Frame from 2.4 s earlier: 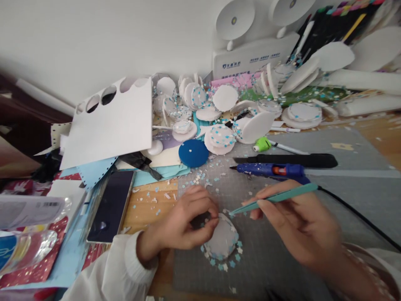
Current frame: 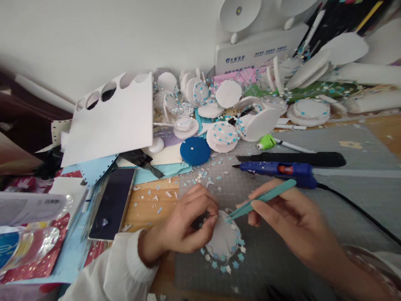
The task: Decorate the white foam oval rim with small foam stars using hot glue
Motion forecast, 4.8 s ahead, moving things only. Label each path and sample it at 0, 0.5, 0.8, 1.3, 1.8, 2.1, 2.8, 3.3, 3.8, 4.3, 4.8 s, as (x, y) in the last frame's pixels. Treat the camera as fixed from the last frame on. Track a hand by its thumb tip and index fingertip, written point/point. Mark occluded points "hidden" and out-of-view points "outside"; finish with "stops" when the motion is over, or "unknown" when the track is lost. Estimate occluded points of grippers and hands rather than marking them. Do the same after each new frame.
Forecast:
teal tweezers: (263, 199) (291, 225) (286, 228) (286, 229) (310, 244) (276, 215) (253, 202) (266, 204) (265, 216) (285, 207) (299, 217)
left hand: (215, 219)/(217, 223) (215, 218)/(215, 222) (214, 217)/(216, 223) (214, 216)/(216, 222) (222, 220)/(222, 223) (202, 198)/(211, 201) (181, 179)/(172, 203) (189, 181)/(177, 206) (212, 198)/(215, 197) (203, 190)/(204, 193) outside
right hand: (252, 202)/(254, 202) (268, 222)/(261, 219) (263, 226)/(257, 223) (264, 225)/(255, 222) (279, 218)/(275, 223) (258, 209)/(260, 208) (240, 194)/(237, 199) (248, 199)/(250, 202) (252, 213)/(252, 215) (264, 203)/(272, 204) (273, 209)/(291, 217)

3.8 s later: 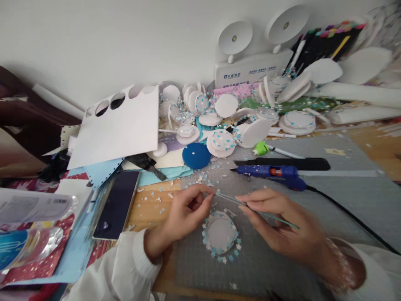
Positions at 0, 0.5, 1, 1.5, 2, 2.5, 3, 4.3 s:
teal tweezers: (258, 210) (274, 201) (285, 208) (294, 206) (244, 265) (253, 259) (245, 247) (281, 205)
left hand: (212, 197)/(214, 197) (203, 190)/(204, 193) (219, 290)/(226, 288) (187, 269)/(191, 249) (227, 269)/(213, 217) (202, 219)/(206, 192) (192, 184)/(197, 167) (190, 177)/(190, 183)
right hand: (247, 209)/(246, 209) (257, 199)/(263, 198) (265, 203)/(277, 207) (272, 201)/(290, 204) (263, 293)/(254, 296) (262, 264)/(255, 270) (266, 262)/(252, 266) (267, 203)/(273, 203)

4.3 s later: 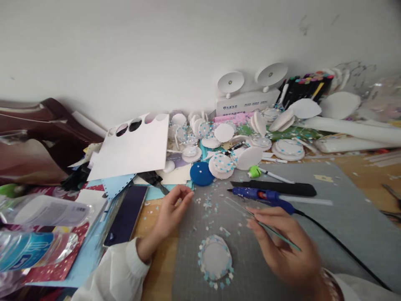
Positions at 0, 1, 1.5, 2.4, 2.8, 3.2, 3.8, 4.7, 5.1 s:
teal tweezers: (263, 225) (229, 214) (244, 220) (249, 223) (247, 225) (245, 220) (245, 216) (250, 219) (254, 223)
small blue foam star: hidden hidden hidden (203, 200) (207, 208) (211, 214) (211, 209) (212, 209) (214, 208)
left hand: (192, 194)/(192, 199) (201, 214)/(208, 213) (200, 206)/(205, 203) (201, 198)/(201, 204) (205, 204)/(204, 209) (210, 209)/(210, 215) (210, 210)/(211, 216) (206, 208)/(208, 209) (199, 202)/(204, 200)
right hand: (254, 223)/(256, 222) (222, 211)/(217, 210) (235, 217)/(232, 216) (241, 221)/(241, 219) (238, 225)/(238, 222) (237, 219)/(239, 224) (238, 213)/(241, 218) (244, 218)/(246, 223) (245, 222)/(245, 223)

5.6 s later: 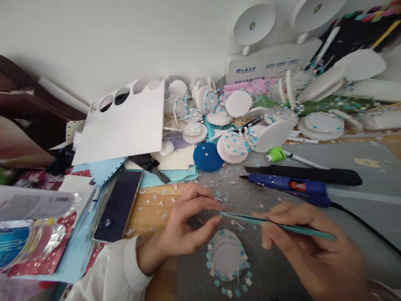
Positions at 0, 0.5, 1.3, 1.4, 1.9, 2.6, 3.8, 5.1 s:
teal tweezers: (278, 224) (278, 222) (288, 263) (289, 269) (234, 295) (194, 271) (207, 233) (208, 237)
blue hot glue gun: (293, 185) (293, 185) (293, 185) (293, 185) (293, 185) (293, 185) (291, 173) (290, 199)
white foam oval with star trim: (227, 256) (227, 256) (227, 256) (227, 256) (227, 256) (225, 241) (228, 243) (228, 243)
small blue foam star: (221, 213) (223, 213) (238, 202) (240, 201) (215, 213) (191, 211) (218, 195) (224, 199)
left hand: (220, 216)/(226, 210) (220, 216)/(224, 216) (205, 192)/(200, 207) (212, 198)/(212, 205) (235, 252)/(227, 280) (200, 236)/(192, 260) (225, 213)/(208, 229) (219, 223)/(201, 229)

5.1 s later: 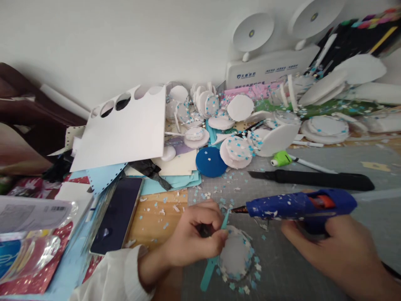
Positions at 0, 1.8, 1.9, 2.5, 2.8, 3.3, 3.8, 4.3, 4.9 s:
teal tweezers: (215, 250) (309, 289) (323, 294) (285, 220) (280, 221) stops
blue hot glue gun: (304, 207) (294, 186) stops
small blue foam star: (231, 207) (244, 215) (247, 214) (243, 234) (242, 237) (240, 234) (244, 233) (239, 236) (241, 237)
left hand: (227, 234)/(207, 240) (252, 230)/(256, 278) (248, 228)/(252, 275) (226, 246)/(227, 244) (226, 238)/(226, 241) stops
right hand: (286, 213)/(297, 228) (294, 267)/(273, 267) (295, 260)/(280, 264) (272, 218)/(275, 225) (268, 220)/(271, 225) (266, 222)/(270, 226) (263, 220)/(269, 223) (265, 222)/(269, 224) (267, 220)/(270, 225)

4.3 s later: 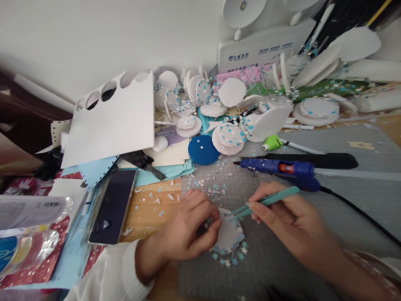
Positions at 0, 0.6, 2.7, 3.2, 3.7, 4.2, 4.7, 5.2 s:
teal tweezers: (264, 202) (266, 202) (324, 235) (321, 234) (327, 240) (335, 255) (323, 242) (304, 241)
white foam oval with star trim: (227, 233) (228, 233) (233, 249) stops
right hand: (252, 203)/(256, 205) (253, 201)/(257, 205) (283, 213)/(289, 219) (282, 214)/(292, 220) (285, 225)/(296, 231) (296, 240)/(313, 251) (290, 234)/(305, 243) (279, 239)/(299, 246)

